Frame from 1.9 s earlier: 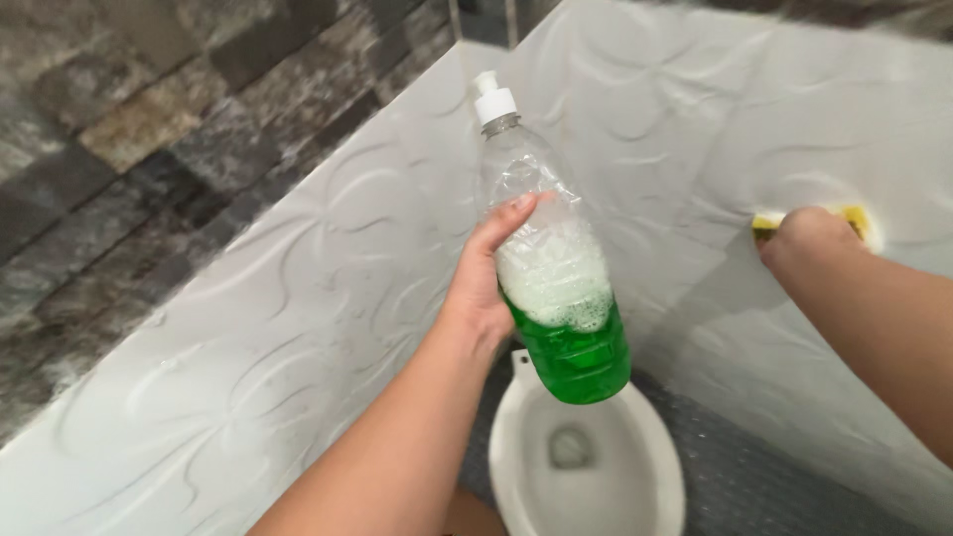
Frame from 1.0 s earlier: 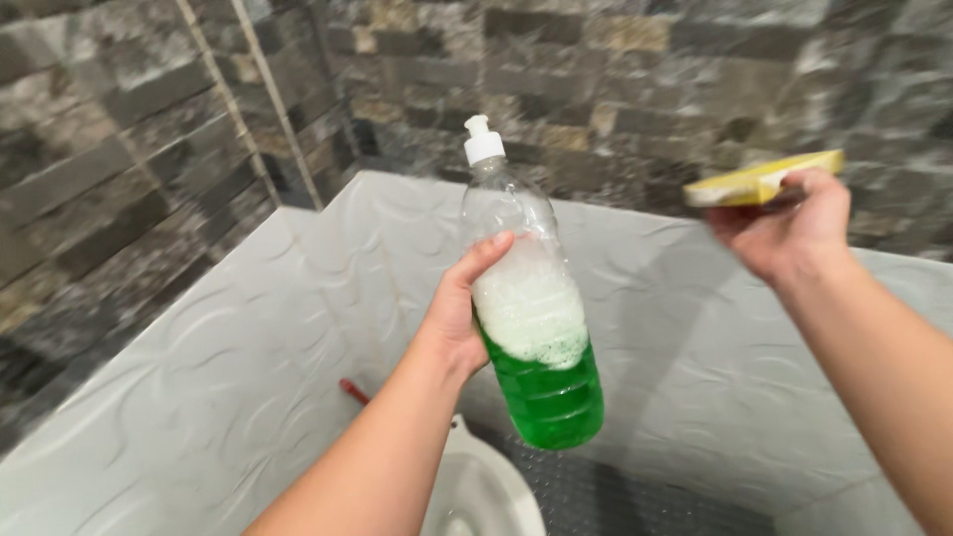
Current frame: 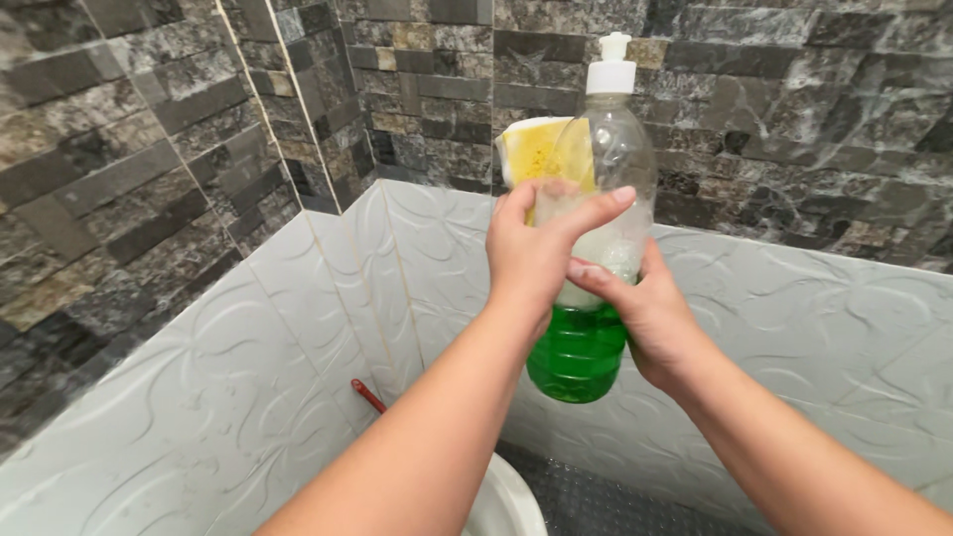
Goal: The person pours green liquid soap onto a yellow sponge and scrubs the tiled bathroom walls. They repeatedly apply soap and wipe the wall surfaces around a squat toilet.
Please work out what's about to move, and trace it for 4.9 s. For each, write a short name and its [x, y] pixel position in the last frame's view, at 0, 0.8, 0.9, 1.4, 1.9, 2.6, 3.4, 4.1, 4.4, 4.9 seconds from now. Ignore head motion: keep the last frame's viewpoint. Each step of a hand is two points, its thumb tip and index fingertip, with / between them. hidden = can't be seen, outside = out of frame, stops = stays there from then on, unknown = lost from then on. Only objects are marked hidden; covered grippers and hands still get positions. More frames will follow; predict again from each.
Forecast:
clear bottle of green liquid soap: [599, 246] [657, 348] [682, 375] [683, 381] [641, 315] [666, 320] outside outside outside outside
yellow sponge: [546, 161] [528, 237] [521, 246] [524, 264] [495, 212] [528, 193] [621, 179] [567, 158] [684, 157] [576, 149]
left hand: [613, 200]/[572, 195] [527, 231]/[530, 218] [524, 260]/[509, 224] [523, 281]/[482, 240] [496, 231]/[456, 189] [525, 212]/[487, 167] [629, 168]/[602, 172] [580, 150]/[558, 166] [710, 164]/[649, 160] [619, 143]/[562, 152]
right hand: [578, 267]/[597, 221] [678, 362]/[656, 356] [694, 382]/[683, 379] [690, 358]/[691, 384] [653, 293]/[630, 332] [676, 291]/[637, 330] outside/[884, 236] outside/[930, 221] outside/[936, 197] outside

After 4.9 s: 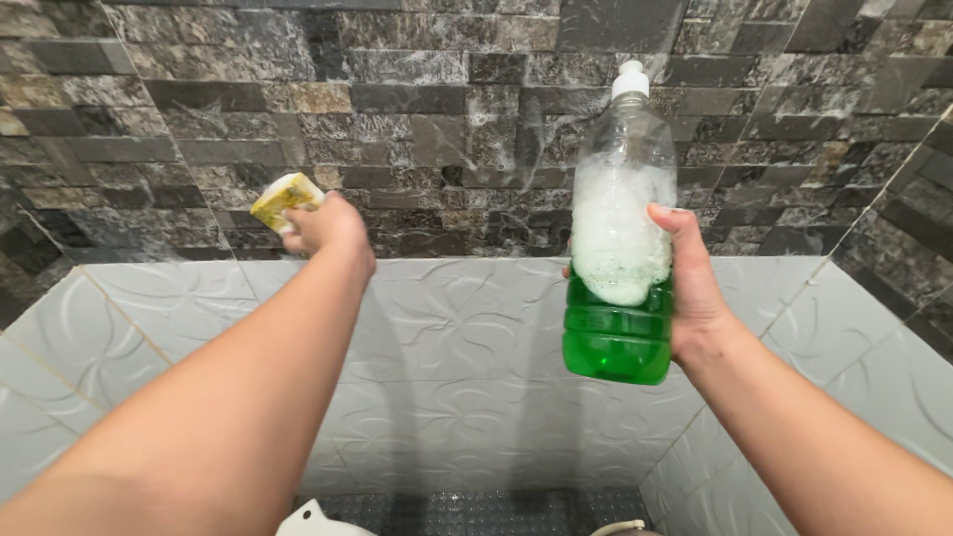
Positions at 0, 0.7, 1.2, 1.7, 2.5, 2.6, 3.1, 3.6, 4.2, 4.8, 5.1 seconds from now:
clear bottle of green liquid soap: [621, 238] [616, 240] [610, 236] [594, 236] [538, 225] [538, 224] [528, 225] [523, 226] [514, 220] [485, 224] [473, 224]
yellow sponge: [293, 205] [323, 206] [417, 205] [251, 185] [263, 155] [286, 171] [234, 208] [320, 219] [217, 188] [143, 197] [185, 202]
left hand: [337, 194]/[283, 210] [373, 200]/[320, 203] [452, 223]/[405, 206] [293, 180]/[242, 189] [303, 166]/[243, 168] [327, 191]/[262, 183] [247, 193]/[200, 229] [343, 223]/[295, 227] [247, 191]/[187, 199] [176, 199]/[108, 205] [212, 208]/[148, 217]
right hand: [654, 204]/[585, 216] [651, 204]/[584, 216] [641, 199]/[575, 214] [623, 198]/[559, 213] [561, 182]/[506, 202] [559, 183]/[506, 202] [550, 187]/[500, 201] [546, 186]/[495, 204] [537, 180]/[488, 199] [502, 183]/[455, 204] [488, 183]/[444, 202]

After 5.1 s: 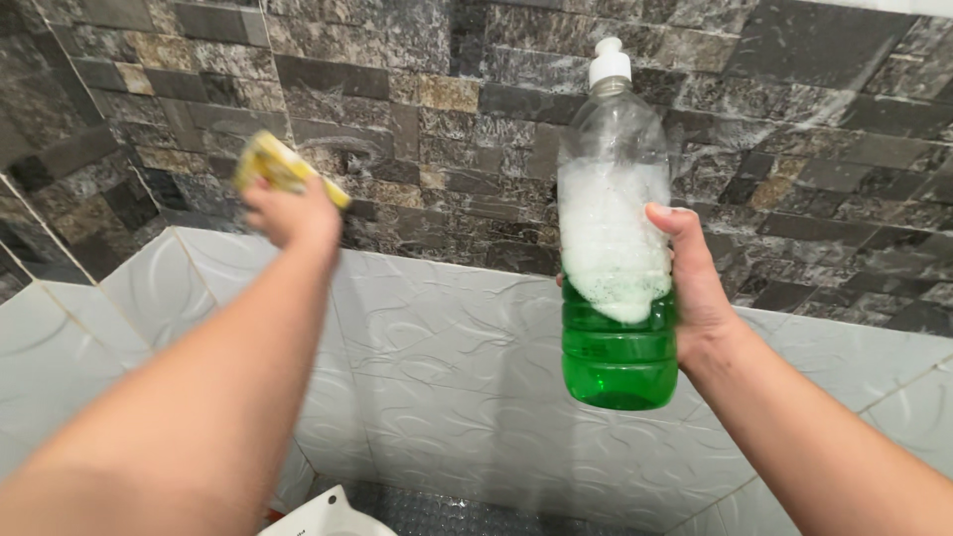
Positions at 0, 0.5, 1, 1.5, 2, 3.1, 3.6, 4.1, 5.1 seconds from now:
clear bottle of green liquid soap: [615, 246] [607, 234] [662, 205] [704, 225] [684, 230] [682, 234] [738, 203] [751, 194] [695, 172]
yellow sponge: [287, 171] [245, 203] [331, 220] [410, 279] [547, 328] [380, 305] [306, 208] [411, 184] [283, 204]
left hand: [312, 181]/[252, 182] [258, 191]/[220, 213] [336, 213]/[299, 231] [382, 244]/[430, 266] [533, 316]/[596, 297] [378, 296]/[376, 316] [316, 194]/[274, 226] [430, 194]/[375, 197] [299, 201]/[259, 203]
right hand: [651, 204]/[580, 215] [646, 204]/[569, 214] [715, 192]/[620, 181] [764, 208]/[662, 192] [731, 225]/[660, 203] [622, 338]/[596, 289] [673, 289]/[642, 253] [685, 279]/[657, 248] [644, 259]/[625, 236]

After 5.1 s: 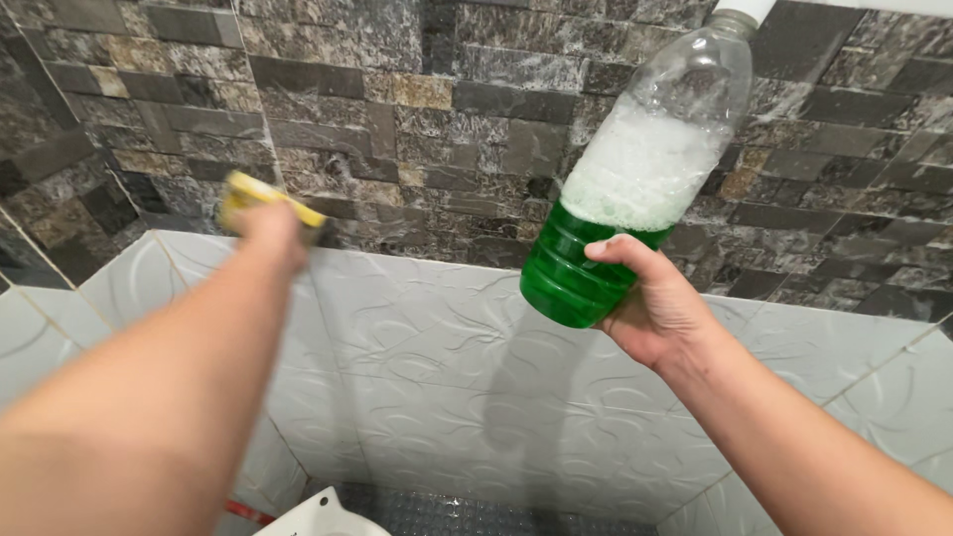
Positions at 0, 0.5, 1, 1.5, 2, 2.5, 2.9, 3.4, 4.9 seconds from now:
clear bottle of green liquid soap: [642, 168] [637, 168] [662, 161] [731, 168] [802, 178] [871, 182] [895, 197] outside outside
yellow sponge: [272, 208] [334, 227] [235, 142] [349, 208] [496, 195] [543, 131] [565, 215] [630, 124] [720, 276]
left hand: [288, 205]/[249, 208] [350, 226]/[300, 237] [278, 167]/[220, 157] [388, 227]/[336, 210] [479, 232]/[485, 184] [527, 183]/[524, 130] [527, 231]/[564, 201] [601, 175]/[619, 121] [688, 282]/[721, 271]
right hand: [597, 248]/[584, 230] [590, 248]/[573, 225] [613, 241]/[601, 218] [671, 249]/[652, 221] [730, 264]/[707, 233] [786, 269]/[760, 236] [806, 277]/[778, 248] [871, 293]/[841, 262] outside

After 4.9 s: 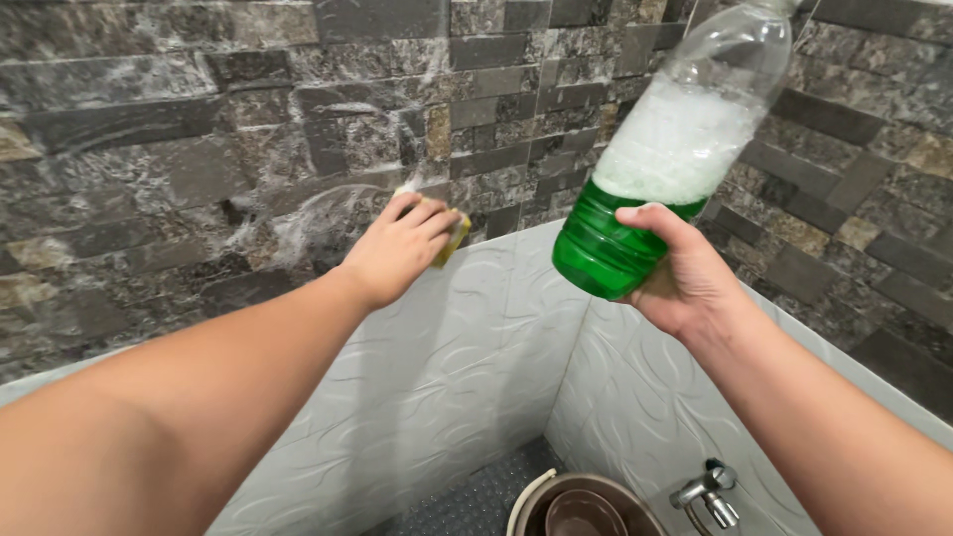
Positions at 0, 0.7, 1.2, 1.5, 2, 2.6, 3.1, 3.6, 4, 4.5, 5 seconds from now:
clear bottle of green liquid soap: [673, 146] [681, 154] [726, 165] [743, 167] [789, 185] [810, 188] [827, 206] [834, 215] [832, 228] [755, 220] [671, 207]
yellow sponge: [445, 234] [482, 143] [479, 219] [531, 143] [526, 228] [609, 130] [564, 220] [624, 170] [561, 246] [492, 299] [416, 279]
left hand: [422, 249]/[445, 228] [465, 185]/[479, 175] [452, 243]/[471, 244] [506, 185]/[525, 176] [505, 252]/[515, 250] [583, 169]/[606, 153] [536, 249]/[551, 247] [598, 207]/[605, 199] [538, 268]/[549, 263] [464, 320]/[480, 319] [374, 315]/[423, 302]
right hand: [624, 213]/[615, 203] [634, 221]/[616, 206] [674, 227]/[664, 215] [688, 228]/[675, 216] [728, 243]/[716, 233] [747, 251]/[725, 234] [764, 265]/[742, 252] [778, 272]/[753, 258] [773, 279]/[751, 267] [709, 277]/[696, 262] [636, 274]/[616, 258]

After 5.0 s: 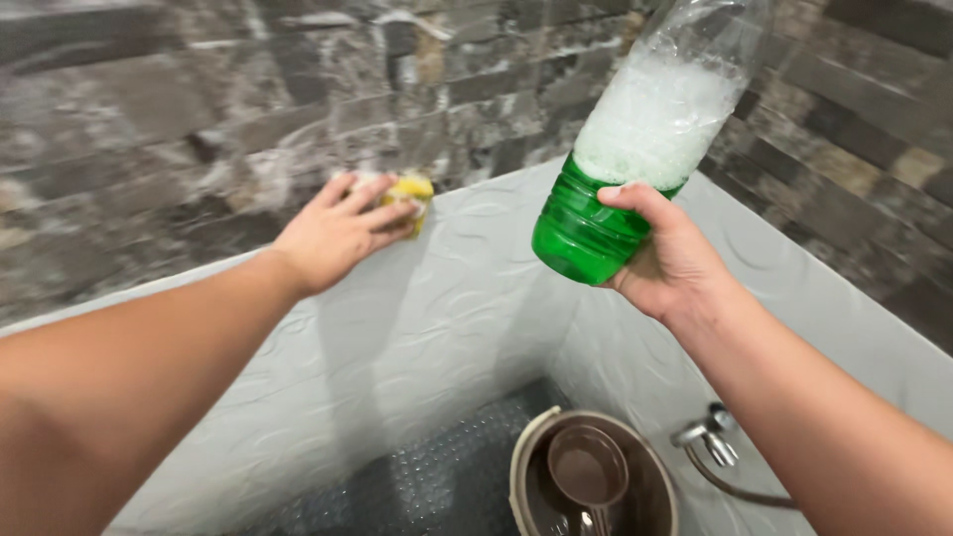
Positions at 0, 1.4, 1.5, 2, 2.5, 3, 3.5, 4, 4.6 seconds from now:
clear bottle of green liquid soap: [654, 124] [666, 75] [668, 76] [669, 68] [737, 78] [765, 66] [838, 93] [846, 91] [866, 128]
yellow sponge: [402, 204] [348, 39] [349, 93] outside [442, 96] outside [530, 110] outside [563, 128]
left hand: [362, 238]/[410, 227] [313, 114]/[368, 55] [305, 148]/[367, 108] [360, 18]/outside [407, 134]/[469, 109] [494, 31]/outside [498, 142]/[540, 132] [588, 14]/outside [539, 165]/[563, 153]
right hand: [610, 195]/[597, 180] [609, 164]/[589, 147] [612, 165]/[586, 145] [615, 162]/[589, 145] [670, 160]/[646, 146] [695, 155]/[669, 140] [754, 172]/[735, 157] [762, 176]/[736, 159] [786, 202]/[765, 185]

